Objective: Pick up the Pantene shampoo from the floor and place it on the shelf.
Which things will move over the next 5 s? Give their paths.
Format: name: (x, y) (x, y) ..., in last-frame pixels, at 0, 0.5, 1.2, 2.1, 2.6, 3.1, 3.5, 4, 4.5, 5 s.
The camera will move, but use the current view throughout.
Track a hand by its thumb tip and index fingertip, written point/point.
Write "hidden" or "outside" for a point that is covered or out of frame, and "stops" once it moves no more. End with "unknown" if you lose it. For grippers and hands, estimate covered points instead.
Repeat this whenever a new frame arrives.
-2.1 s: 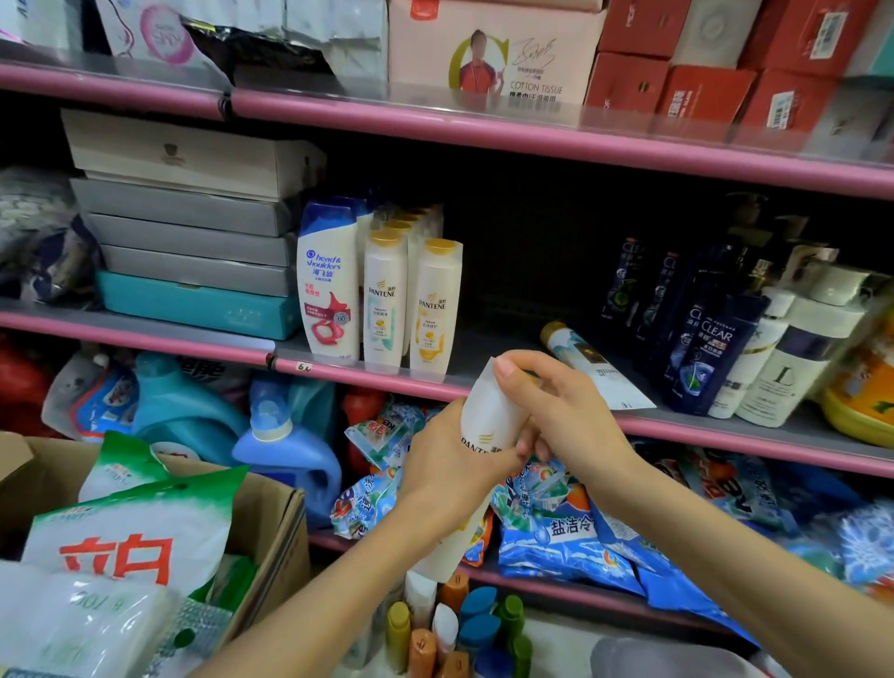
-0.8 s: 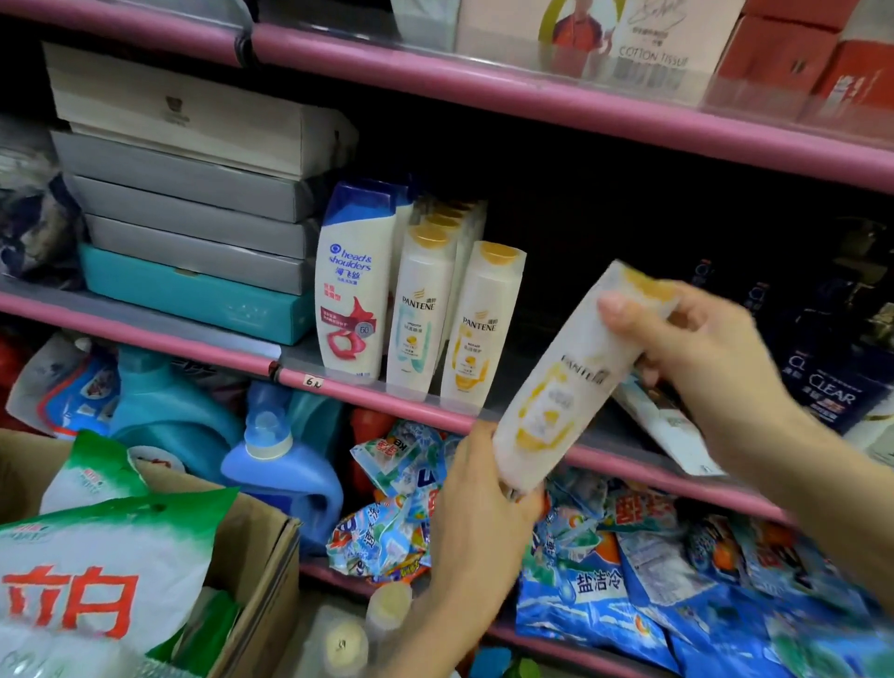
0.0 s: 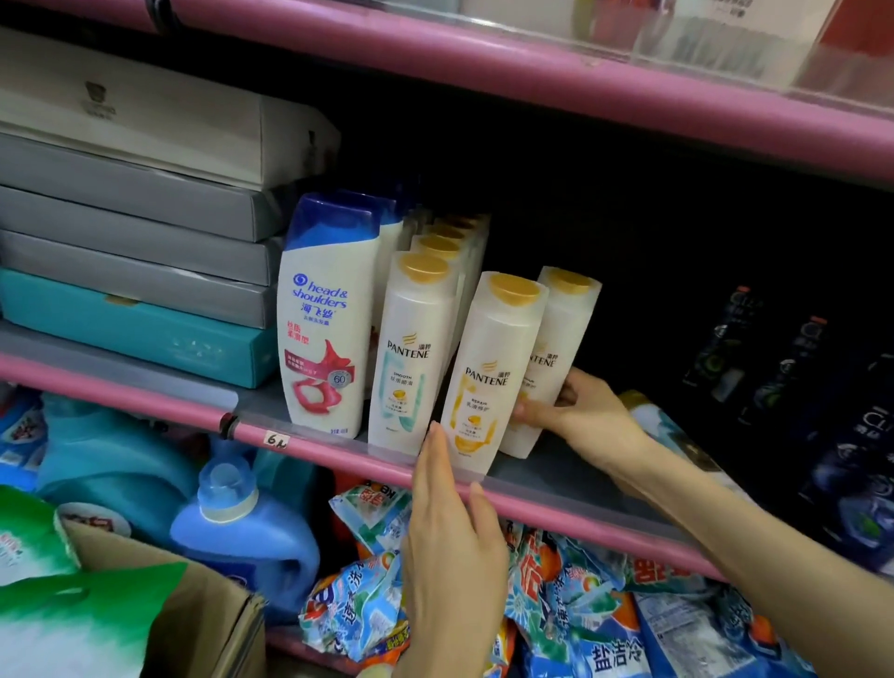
white Pantene bottle with yellow label: (553, 361) (532, 283) (518, 277) hidden hidden hidden hidden hidden hidden hidden
white Pantene bottle with teal label: outside outside outside outside outside outside outside outside outside (714, 529)
left hand: (472, 476)/(432, 410) (479, 481)/(434, 413) (478, 481)/(437, 414) (371, 595)/(371, 574) outside outside outside outside (320, 666)/(314, 654) (330, 649)/(304, 636)
right hand: (503, 410)/(515, 376) (474, 436)/(484, 391) (471, 429)/(472, 393) (481, 598)/(478, 559) outside outside/(381, 654) outside/(359, 665) outside/(438, 653) outside (744, 585)/(761, 511)

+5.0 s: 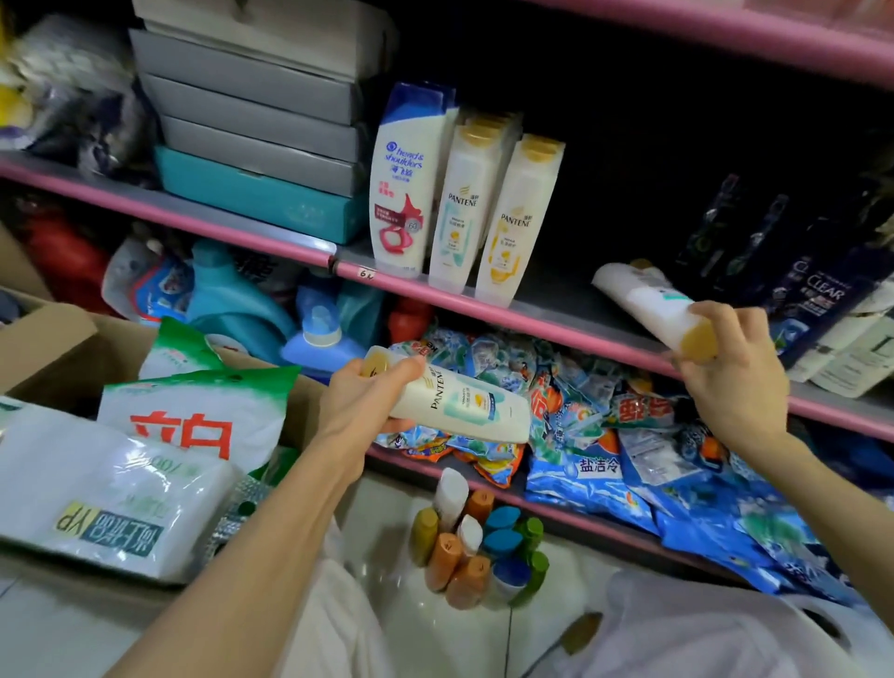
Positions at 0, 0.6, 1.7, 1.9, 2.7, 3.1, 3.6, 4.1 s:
white Pantene bottle with teal and blue label: (450, 400) (514, 434) (535, 433) (543, 435) (544, 424) (630, 244) (594, 205) (573, 190)
white Pantene bottle with teal label: (654, 309) (676, 308) stops
left hand: (418, 362)/(399, 368) (522, 391)/(499, 350) (502, 350)/(506, 355) (507, 349)/(513, 354) (510, 364)/(517, 358) (556, 295)/(561, 295) (527, 300)/(490, 261) (525, 283)/(477, 240)
right hand: (675, 358)/(692, 309) (477, 515)/(513, 449) (472, 509)/(514, 451) (472, 510)/(518, 449) (477, 509)/(524, 444) (560, 303)/(614, 274) (552, 249)/(590, 218) (536, 257)/(562, 217)

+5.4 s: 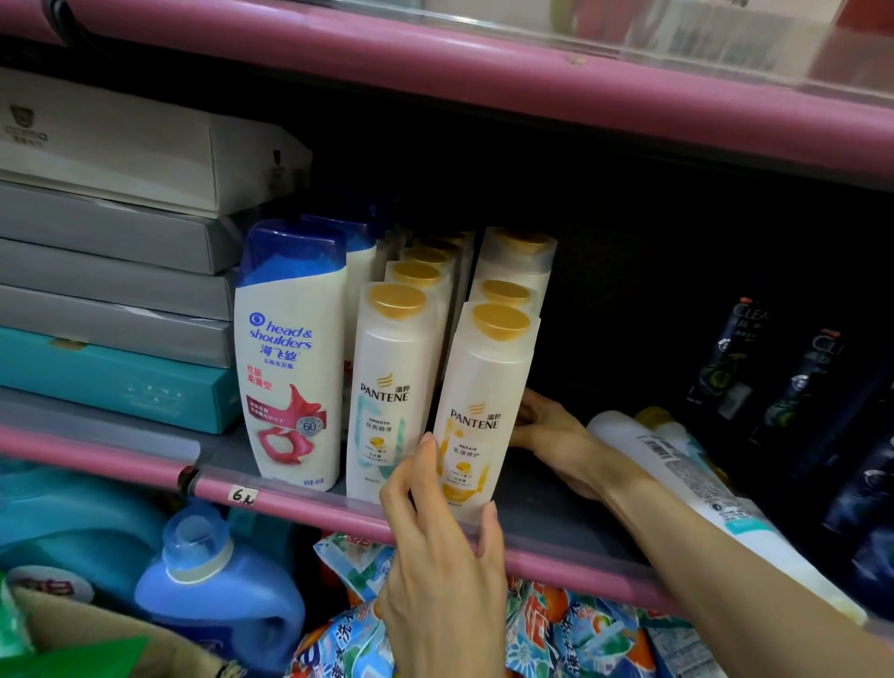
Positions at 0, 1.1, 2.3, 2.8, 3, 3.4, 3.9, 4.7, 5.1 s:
white Pantene bottle with teal label: (712, 506) (688, 517) outside outside outside outside (704, 405) (576, 341) (556, 307)
left hand: (529, 540)/(454, 442) (506, 584)/(480, 522) outside/(415, 617) outside/(392, 617) outside/(413, 612) outside/(500, 623) (474, 544)/(445, 480) (485, 519)/(436, 449) (482, 525)/(439, 462)
right hand: (481, 442)/(481, 392) (662, 545)/(674, 437) (761, 573)/(586, 648) (699, 606)/(574, 586) (705, 557)/(570, 566) outside/(514, 675) (606, 436)/(636, 390) (535, 398)/(565, 373) (502, 398)/(523, 367)

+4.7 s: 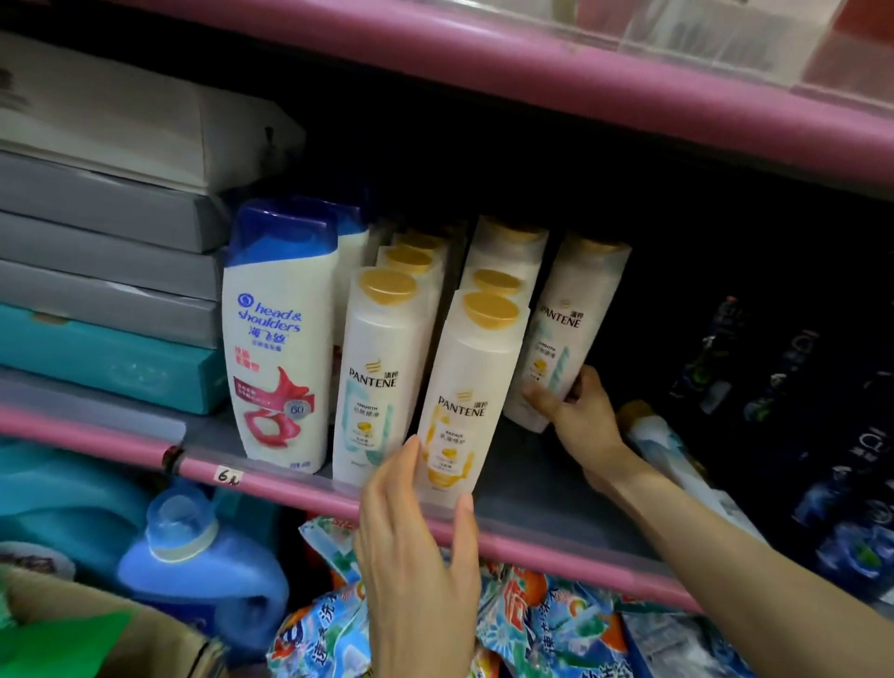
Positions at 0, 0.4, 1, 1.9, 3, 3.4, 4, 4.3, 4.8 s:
white Pantene bottle with teal label: (564, 333) (547, 300) (534, 231) hidden hidden hidden hidden hidden hidden
Pantene tube with gold cap: (691, 475) (691, 475) (691, 475) hidden (656, 501) (593, 542) (606, 470) (598, 449) (686, 364)
left hand: (468, 503)/(422, 433) (465, 508)/(426, 447) (470, 510)/(428, 443) (461, 493)/(419, 436) (527, 676)/(433, 552) outside/(471, 636) outside outside/(570, 655) (467, 543)/(414, 470)
right hand: (522, 387)/(552, 364) (490, 387)/(512, 356) (474, 385)/(485, 354) (585, 439)/(611, 371) outside/(881, 620) (867, 658)/outside (709, 431)/(707, 460) (644, 487)/(653, 529) (597, 470)/(615, 429)

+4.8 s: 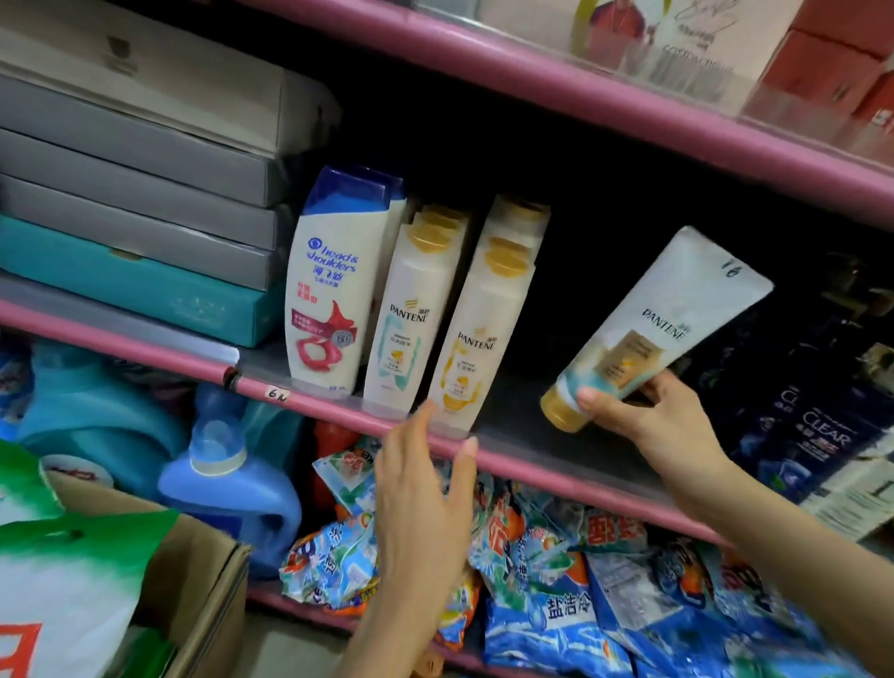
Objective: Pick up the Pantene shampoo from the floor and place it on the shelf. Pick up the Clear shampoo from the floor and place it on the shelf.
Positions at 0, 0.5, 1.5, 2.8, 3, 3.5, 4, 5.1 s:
Pantene tube with gold cap: (654, 333) (570, 315) hidden hidden hidden hidden hidden hidden
white Clear bottle with green lime label: outside outside outside outside outside outside outside (390, 672)
left hand: (477, 438)/(435, 390) (487, 422)/(435, 364) (481, 422)/(443, 380) (471, 413)/(439, 372) (448, 402)/(445, 369) (403, 503)/(413, 499) outside outside/(392, 641)
right hand: (577, 392)/(593, 367) (530, 357)/(553, 337) unknown

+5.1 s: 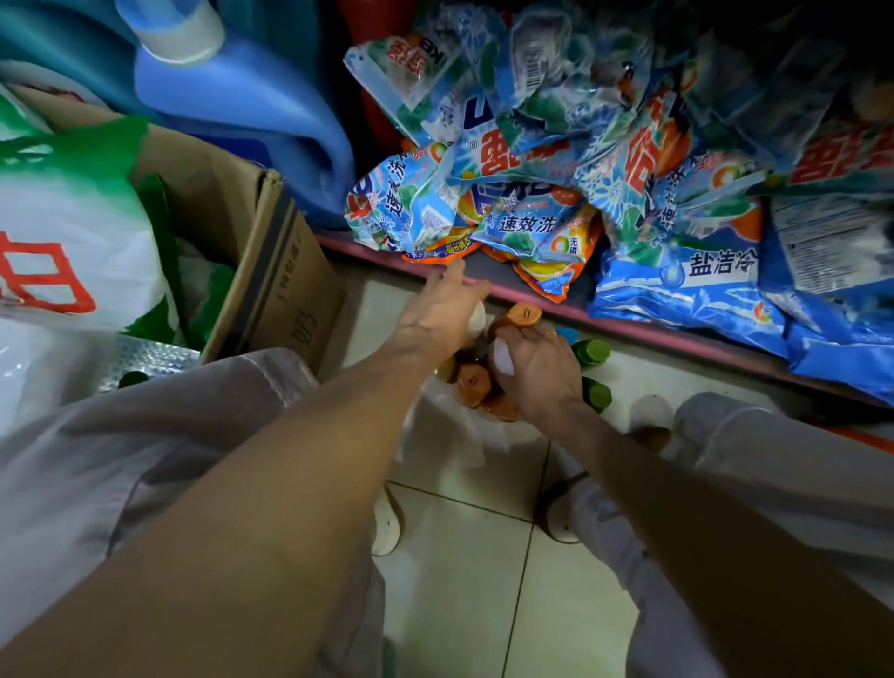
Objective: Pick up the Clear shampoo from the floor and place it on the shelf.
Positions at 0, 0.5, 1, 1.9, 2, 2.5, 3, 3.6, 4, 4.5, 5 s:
white Clear bottle with green lime label: (474, 319) (450, 293) hidden hidden hidden hidden hidden hidden hidden hidden hidden
small white Clear bottle with pink label: (503, 358) (544, 344) (845, 455) outside outside outside outside hidden hidden hidden hidden
left hand: (467, 329)/(482, 294) (466, 294)/(457, 214) unknown
right hand: (503, 352)/(502, 331) (552, 309)/(576, 250) (810, 357)/(863, 277) (836, 339)/outside (832, 338)/outside outside outside (886, 268)/outside unknown

